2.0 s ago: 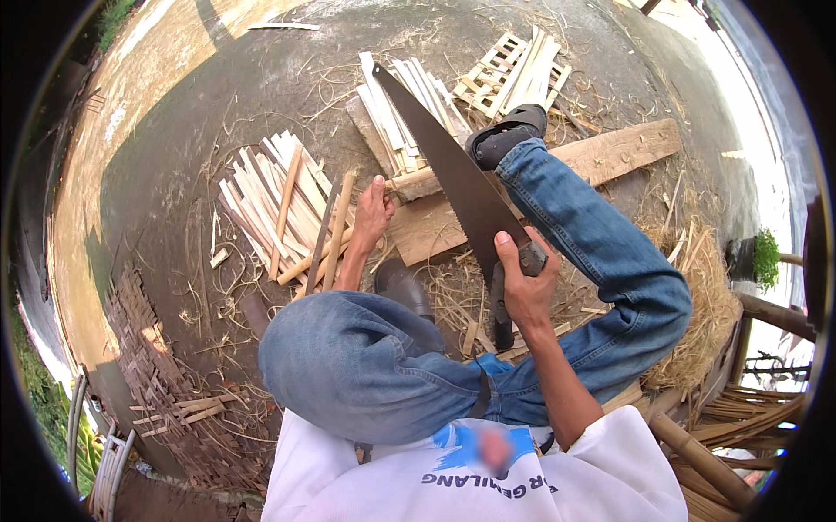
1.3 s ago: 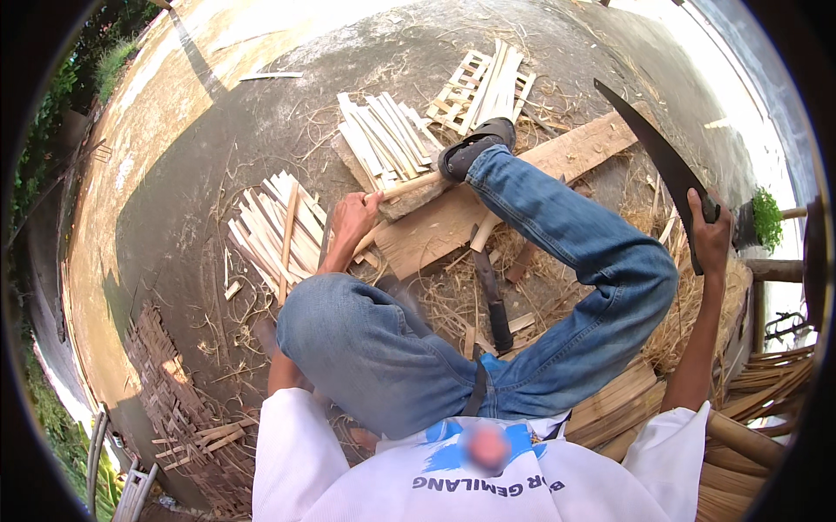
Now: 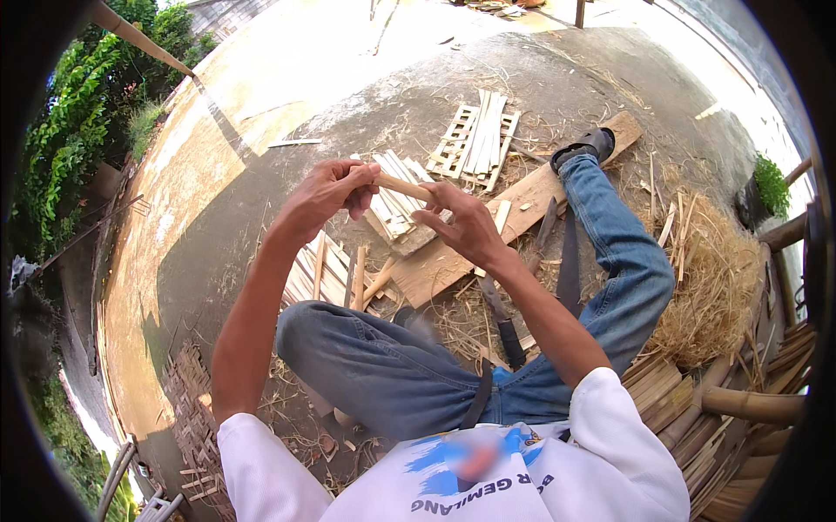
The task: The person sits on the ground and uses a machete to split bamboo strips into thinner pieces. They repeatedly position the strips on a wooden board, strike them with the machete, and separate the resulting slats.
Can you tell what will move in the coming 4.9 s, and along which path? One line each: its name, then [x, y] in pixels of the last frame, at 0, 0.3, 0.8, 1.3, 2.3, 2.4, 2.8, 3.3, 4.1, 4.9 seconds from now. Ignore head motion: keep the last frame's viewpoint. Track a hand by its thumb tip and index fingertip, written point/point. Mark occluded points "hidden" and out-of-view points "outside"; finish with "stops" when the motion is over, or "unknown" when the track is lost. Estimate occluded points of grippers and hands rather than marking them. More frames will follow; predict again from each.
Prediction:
flat bamboo strip: [400, 185] [417, 207] [450, 216] [468, 245] [482, 239] [482, 240] [519, 232] [495, 225] [449, 238] [449, 235]
left hand: [371, 165]/[374, 189] [392, 177]/[407, 189] [443, 213]/[451, 230] [453, 225]/[458, 243] [478, 228]/[469, 240] [478, 228]/[470, 242] [507, 257]/[497, 270] [473, 239]/[471, 240] [453, 228]/[445, 222] [448, 238]/[461, 257]
right hand: [423, 214]/[428, 191] [427, 229]/[420, 239] [464, 228]/[449, 239] [479, 222]/[454, 240] [473, 200]/[465, 208] [473, 202]/[466, 210] [545, 187]/[531, 190] [533, 208]/[518, 202] [461, 227]/[447, 236] [483, 228]/[471, 237]

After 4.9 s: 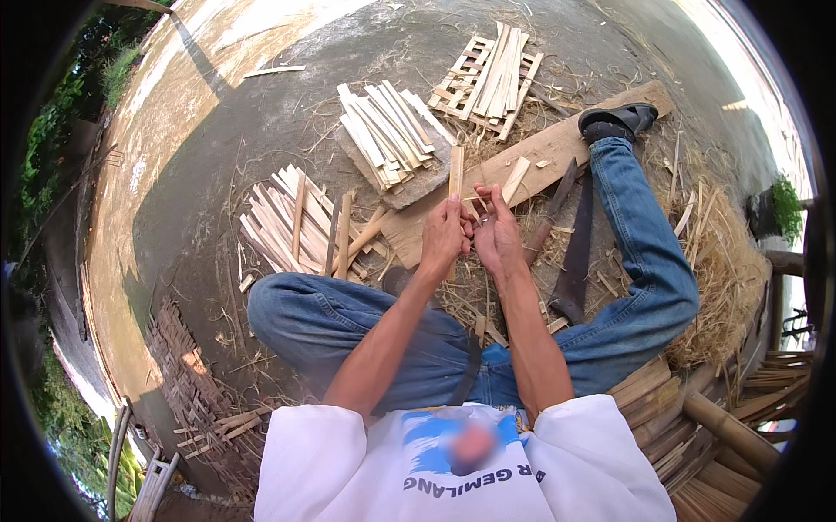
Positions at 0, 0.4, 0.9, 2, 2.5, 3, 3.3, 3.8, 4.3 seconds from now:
black-handled machete: [501, 286] [501, 286] [501, 286] [501, 286] [501, 286] [501, 286] [503, 273] [476, 237] [440, 227]
flat bamboo strip: [456, 189] [381, 204] [501, 207] [449, 164] [481, 143] [411, 164] [393, 179] [417, 187] [421, 192]
left hand: [455, 194]/[467, 216] [373, 188]/[394, 194] [477, 199]/[486, 207] [388, 191]/[394, 199] [414, 163]/[421, 176] [404, 144]/[400, 139] [364, 159]/[368, 156] [386, 165]/[394, 174] [392, 186]/[397, 209]
right hand: [497, 187]/[482, 195] [489, 244]/[481, 272] [500, 212]/[488, 220] [441, 156]/[434, 165] [470, 145]/[457, 147] [485, 275]/[512, 250] [495, 290]/[515, 278] [469, 273]/[471, 283] [437, 250]/[446, 256]

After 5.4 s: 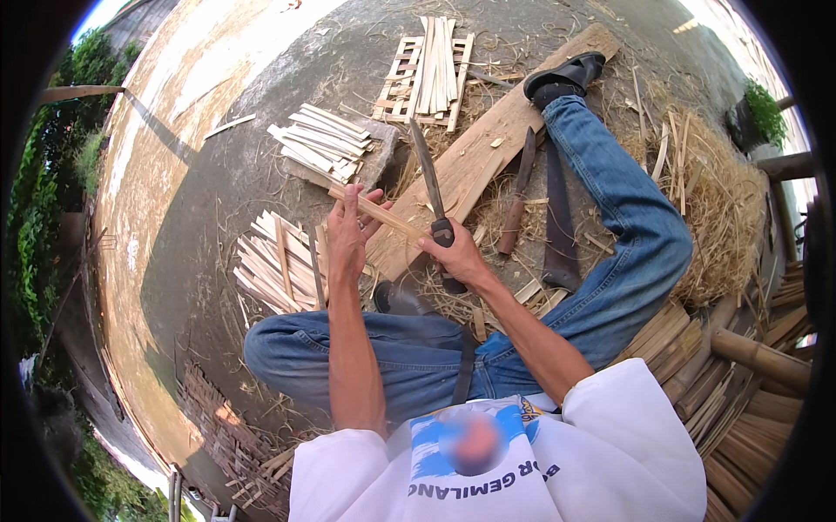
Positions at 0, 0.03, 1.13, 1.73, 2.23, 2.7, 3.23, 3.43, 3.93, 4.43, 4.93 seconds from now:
black-handled machete: [432, 189] [437, 189] [413, 194] [470, 157] [484, 134] [431, 135] [460, 227] [477, 188] [429, 180] [425, 183] [427, 176]
flat bamboo strip: [379, 211] [382, 206] [415, 179] [399, 246] [436, 219] [434, 214] [375, 203] [406, 187] [428, 192] [427, 194] [434, 186]
left hand: [349, 188]/[367, 190] [369, 195]/[384, 196] [416, 221]/[428, 229] [405, 285]/[420, 292] [434, 271]/[434, 271] [444, 209]/[436, 204] [367, 189]/[370, 192] [409, 181]/[409, 182] [435, 200]/[433, 182] stops
right hand: [420, 239]/[431, 235] [420, 236]/[430, 232] [453, 199]/[461, 197] [485, 189]/[492, 190] [468, 168]/[474, 179] [429, 184]/[430, 179] [458, 253]/[473, 260] [466, 208]/[468, 216] [450, 207]/[435, 201] [447, 206]/[435, 201] [451, 210]/[441, 185]

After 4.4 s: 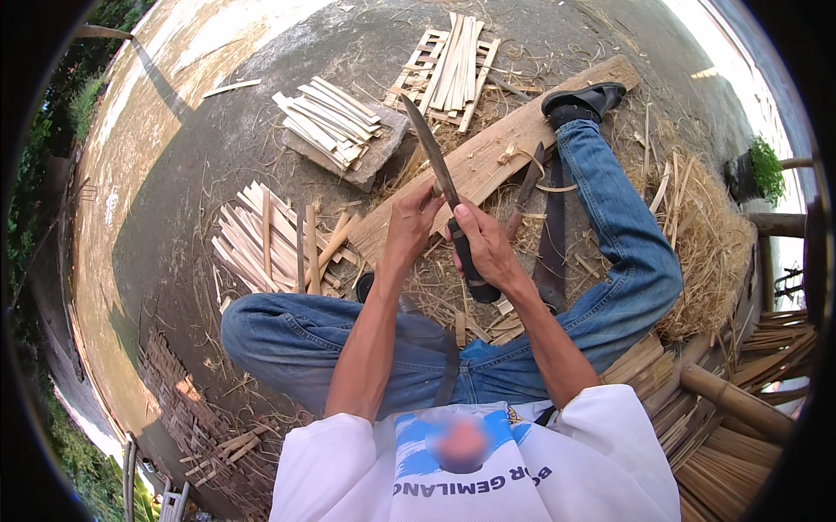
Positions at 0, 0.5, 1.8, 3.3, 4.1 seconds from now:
black-handled machete: [444, 180] [448, 173] [438, 146] [455, 172] [458, 190]
flat bamboo strip: [434, 191] [443, 184] [417, 170] [468, 147] [462, 145]
left hand: [442, 200]/[442, 178] [445, 198]/[447, 176] [393, 201]/[383, 208] [471, 149]/[462, 178] [451, 142]/[440, 172]
right hand: [459, 207]/[444, 200] [463, 212]/[455, 184] [451, 208]/[450, 181] [467, 213]/[472, 210] [466, 225]/[474, 214]

